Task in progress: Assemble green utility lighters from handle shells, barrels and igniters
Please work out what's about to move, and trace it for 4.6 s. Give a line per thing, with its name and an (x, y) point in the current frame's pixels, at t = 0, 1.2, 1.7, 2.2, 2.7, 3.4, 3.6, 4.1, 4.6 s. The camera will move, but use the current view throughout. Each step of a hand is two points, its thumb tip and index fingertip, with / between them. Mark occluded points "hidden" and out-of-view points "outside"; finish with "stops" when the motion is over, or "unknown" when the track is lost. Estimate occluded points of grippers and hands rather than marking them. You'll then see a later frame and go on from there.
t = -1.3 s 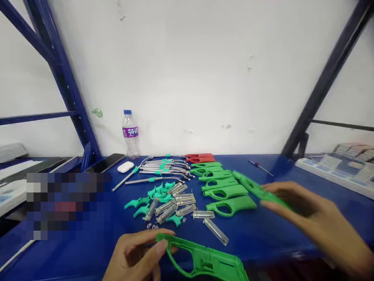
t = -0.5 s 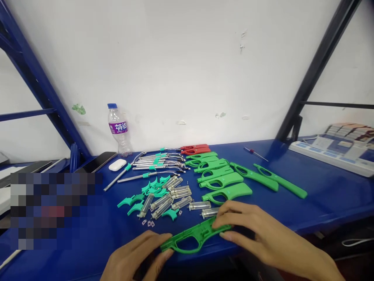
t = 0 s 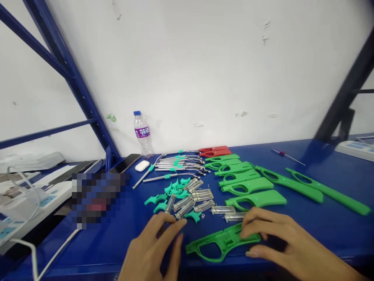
metal barrel with teal collar: (150, 168) (165, 207) (185, 247) (182, 246) (185, 249) (180, 253) (181, 252) (175, 249) (178, 248)
left hand: (174, 232)/(183, 219) (156, 211)/(157, 211) (170, 254)/(180, 236) (168, 256)/(182, 234) (178, 251)/(193, 233) (165, 266)/(195, 242) (171, 262)/(195, 241) (180, 252)/(191, 244) (182, 247)/(193, 240)
right hand: (240, 248)/(238, 242) (241, 247)/(242, 244) (242, 245)/(243, 244) (243, 242)/(242, 241) (243, 243)/(243, 242) (245, 244)/(246, 243) (245, 245)/(249, 246) (238, 237)/(233, 235) (206, 232)/(209, 236)

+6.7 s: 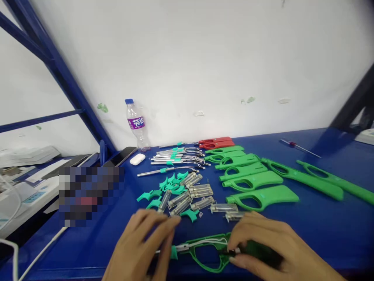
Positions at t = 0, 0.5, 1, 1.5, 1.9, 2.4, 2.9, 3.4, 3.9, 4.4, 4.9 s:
green handle shell, open half: (225, 250) (227, 255) (233, 258) (235, 256) (234, 254) (232, 253) (232, 252) (230, 250) (227, 252) stops
teal plastic trigger: (191, 214) (190, 217) (213, 253) (220, 251) (220, 250) (219, 249) (221, 250) (218, 251) (214, 251) stops
right hand: (227, 256)/(232, 257) (232, 253)/(235, 260) (232, 253)/(237, 258) (233, 257)/(239, 263) (232, 256)/(236, 258) (232, 255)/(235, 259) (231, 254)/(237, 261) (233, 257)/(235, 257) (234, 265)/(243, 273) (229, 251)/(226, 257) (226, 247)/(228, 257)

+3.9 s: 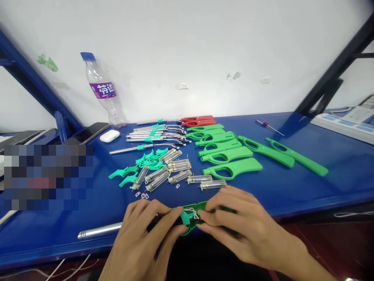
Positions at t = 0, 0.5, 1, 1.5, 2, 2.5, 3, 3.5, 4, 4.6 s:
metal barrel with teal collar: (147, 224) (149, 222) (148, 223) (149, 222) (149, 223) (150, 218) (140, 221) stops
clear fuel tank: (213, 184) (213, 184) (213, 184) (213, 184) (213, 184) (212, 186) (211, 187) (213, 187) (217, 184) (212, 169)
left hand: (175, 220)/(186, 212) (173, 221)/(185, 209) (175, 223)/(184, 211) (174, 221)/(185, 209) (174, 234)/(187, 221) (172, 220)/(181, 202) (137, 197)/(147, 197) (143, 188)/(149, 197) (152, 189)/(159, 192) (151, 179)/(161, 185)
right hand: (203, 225)/(210, 230) (200, 215)/(197, 220) (198, 212)/(199, 219) (198, 217)/(203, 222) (201, 224)/(204, 230) (224, 188)/(223, 192) (222, 187)/(211, 185) (220, 188)/(213, 183) (224, 184)/(217, 183) (216, 170)/(210, 170)

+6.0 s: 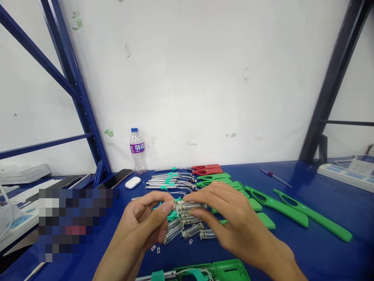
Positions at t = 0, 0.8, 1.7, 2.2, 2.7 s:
clear fuel tank: (191, 206) (191, 203) (187, 208) (189, 212) (190, 217)
small pale pink valve lever: (175, 204) (175, 204) (177, 213) hidden hidden
left hand: (177, 195)/(175, 203) (175, 196)/(176, 208) (180, 205)/(173, 228) unknown
right hand: (192, 209)/(184, 202) (194, 205)/(186, 199) (197, 202)/(184, 203) (204, 196)/(188, 203) (204, 199)/(189, 208)

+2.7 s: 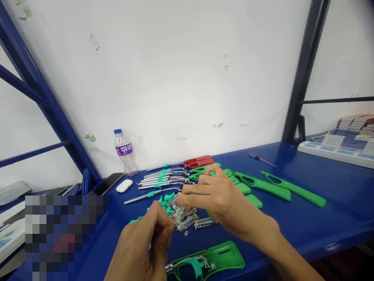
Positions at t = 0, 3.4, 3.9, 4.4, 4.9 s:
metal barrel with teal collar: (168, 269) (160, 273) (157, 274) stops
clear fuel tank: (180, 212) (230, 219) (230, 242) (230, 264) (231, 270)
small pale pink valve lever: hidden (229, 220) (229, 243) (232, 273) outside
left hand: (167, 219)/(165, 245) (158, 270)/(171, 257) (164, 267)/(182, 260) (167, 269)/(182, 258) (167, 272)/(182, 258)
right hand: (192, 192)/(178, 204) (213, 229)/(222, 232) (213, 252)/(221, 251) (212, 248)/(219, 263) (212, 247)/(215, 260)

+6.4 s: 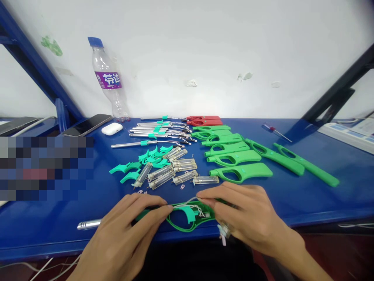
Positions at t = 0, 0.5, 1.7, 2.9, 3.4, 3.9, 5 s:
metal barrel with teal collar: (142, 216) (143, 216) (144, 215) (143, 214) (145, 216) (144, 216) (151, 216)
clear fuel tank: (224, 229) (228, 232) (229, 232) (229, 231) (229, 231) (228, 230) (229, 208)
small pale pink valve lever: (224, 240) (228, 244) (229, 244) (229, 243) (229, 242) (229, 242) (227, 216)
left hand: (157, 215)/(174, 210) (162, 217)/(173, 209) (164, 215)/(172, 205) (158, 218)/(170, 218) (156, 220)/(179, 205) (156, 223)/(175, 210) (186, 202)/(201, 198)
right hand: (210, 203)/(210, 214) (209, 203)/(211, 213) (209, 205)/(214, 216) (209, 206)/(213, 217) (209, 205)/(213, 218) (209, 205)/(214, 217) (222, 187)/(218, 200)

